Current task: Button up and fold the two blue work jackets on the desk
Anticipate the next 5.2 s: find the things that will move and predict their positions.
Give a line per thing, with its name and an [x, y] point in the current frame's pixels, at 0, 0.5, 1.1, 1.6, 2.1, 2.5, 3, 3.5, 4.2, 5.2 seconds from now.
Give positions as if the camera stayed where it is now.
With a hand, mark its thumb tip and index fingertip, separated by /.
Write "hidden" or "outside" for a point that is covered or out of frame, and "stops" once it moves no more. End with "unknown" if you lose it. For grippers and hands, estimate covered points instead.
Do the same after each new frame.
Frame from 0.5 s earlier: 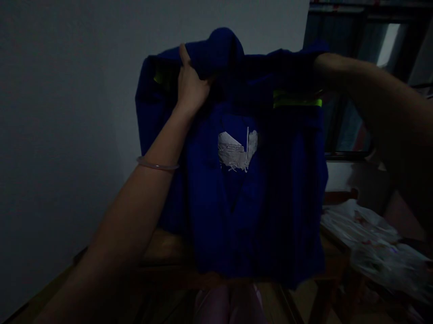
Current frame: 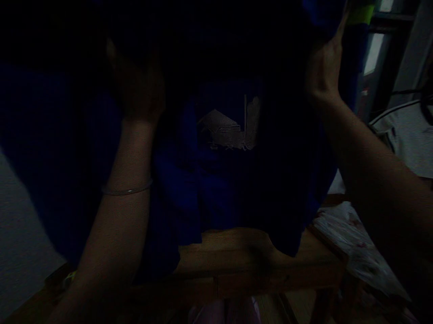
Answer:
dark blue work jacket with reflective stripes: [223, 135] [215, 209] [220, 243] [222, 241] [221, 243] [221, 245] [221, 242] [223, 239] stops
right hand: [327, 18]/[311, 17] [262, 133]/[264, 123] [243, 205]/[238, 201] [239, 211]/[235, 203] [236, 211]/[233, 197] [239, 211]/[233, 211] [236, 205]/[232, 202] [232, 200]/[230, 199] [229, 205]/[227, 204] [228, 209]/[228, 208]

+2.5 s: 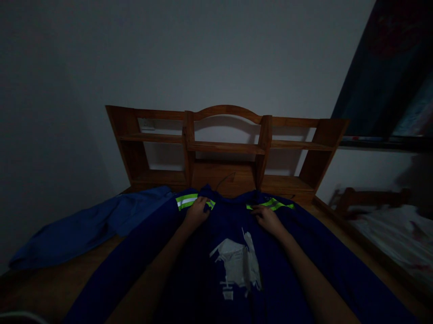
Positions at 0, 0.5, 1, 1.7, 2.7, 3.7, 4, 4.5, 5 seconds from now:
left hand: [207, 210]/[210, 201] [214, 199]/[211, 200] [243, 210]/[236, 208] [240, 216]/[241, 211] [242, 212]/[240, 214] [244, 215]/[239, 216] [243, 215]/[240, 216] [240, 217]/[238, 218] [241, 216]/[238, 211]
right hand: [258, 216]/[250, 214] [256, 209]/[250, 205] [252, 206]/[248, 202] [246, 211]/[243, 209] [244, 216]/[244, 214] [245, 220]/[243, 217] [245, 220]/[243, 217] [245, 215]/[243, 215] [245, 213]/[245, 216]

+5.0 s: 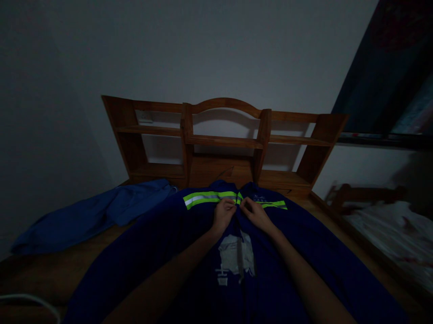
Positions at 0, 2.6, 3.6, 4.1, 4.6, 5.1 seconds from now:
dark blue work jacket with reflective stripes: [235, 257] [216, 249] [224, 289] [222, 283] [223, 265] [224, 239]
left hand: [237, 208]/[234, 204] [135, 198]/[128, 183] outside outside [220, 210]/[210, 199] [220, 196]/[218, 198]

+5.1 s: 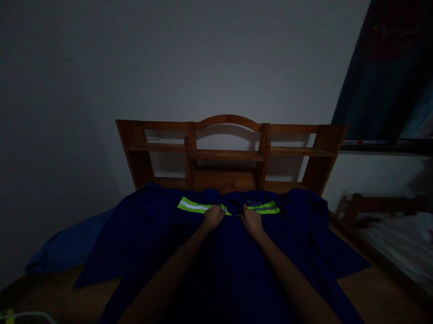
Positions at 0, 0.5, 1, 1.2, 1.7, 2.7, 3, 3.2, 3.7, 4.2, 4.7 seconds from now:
dark blue work jacket with reflective stripes: [229, 257] [229, 256] [227, 263] [227, 261] [225, 265] [229, 269] [227, 270] [227, 273] stops
left hand: [224, 210]/[221, 212] [225, 207]/[225, 206] [224, 250]/[224, 242] [223, 254]/[223, 246] [224, 253]/[221, 248] [233, 234]/[232, 237] [234, 236]/[232, 239] [233, 236]/[232, 239] [232, 231]/[232, 239] [235, 238]/[231, 238] [234, 241]/[231, 240]
right hand: [243, 213]/[245, 208] [241, 209]/[244, 204] [239, 244]/[235, 245] [238, 248]/[232, 251] [238, 253]/[228, 254] [238, 234]/[235, 232] [237, 237]/[236, 235] [236, 238]/[236, 236] [235, 244]/[237, 241] stops

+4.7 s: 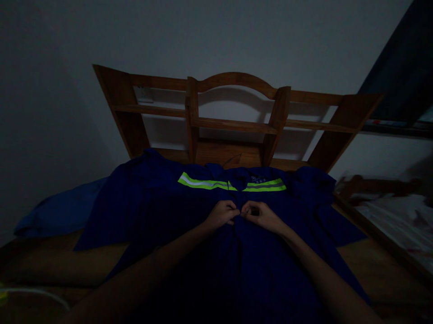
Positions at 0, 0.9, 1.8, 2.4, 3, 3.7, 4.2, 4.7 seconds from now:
dark blue work jacket with reflective stripes: [235, 243] [236, 244] [236, 246] [236, 246] [237, 248] [230, 220] [231, 221] [233, 226]
left hand: [241, 213]/[238, 212] [242, 215]/[237, 208] [248, 215]/[240, 209] [244, 217]/[242, 213] [216, 183]/[216, 176] unknown
right hand: [244, 216]/[243, 214] [243, 219]/[244, 214] [246, 213]/[245, 212] [246, 213]/[245, 213] [271, 187]/[273, 178] [316, 142]/[312, 140] [276, 178]/[280, 165] [251, 204]/[245, 206]

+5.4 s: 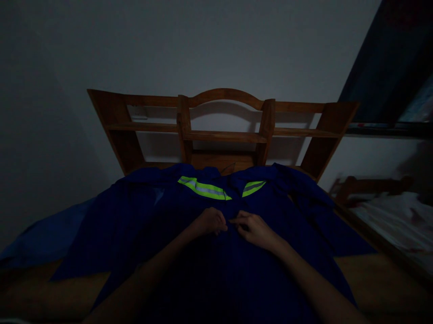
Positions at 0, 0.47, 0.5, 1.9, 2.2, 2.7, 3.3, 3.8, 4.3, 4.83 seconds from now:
left hand: [229, 230]/[225, 226] [230, 229]/[225, 228] [230, 229]/[225, 227] [231, 230]/[230, 223] [234, 219]/[228, 221] [232, 223]/[228, 221] [232, 225]/[227, 219] stops

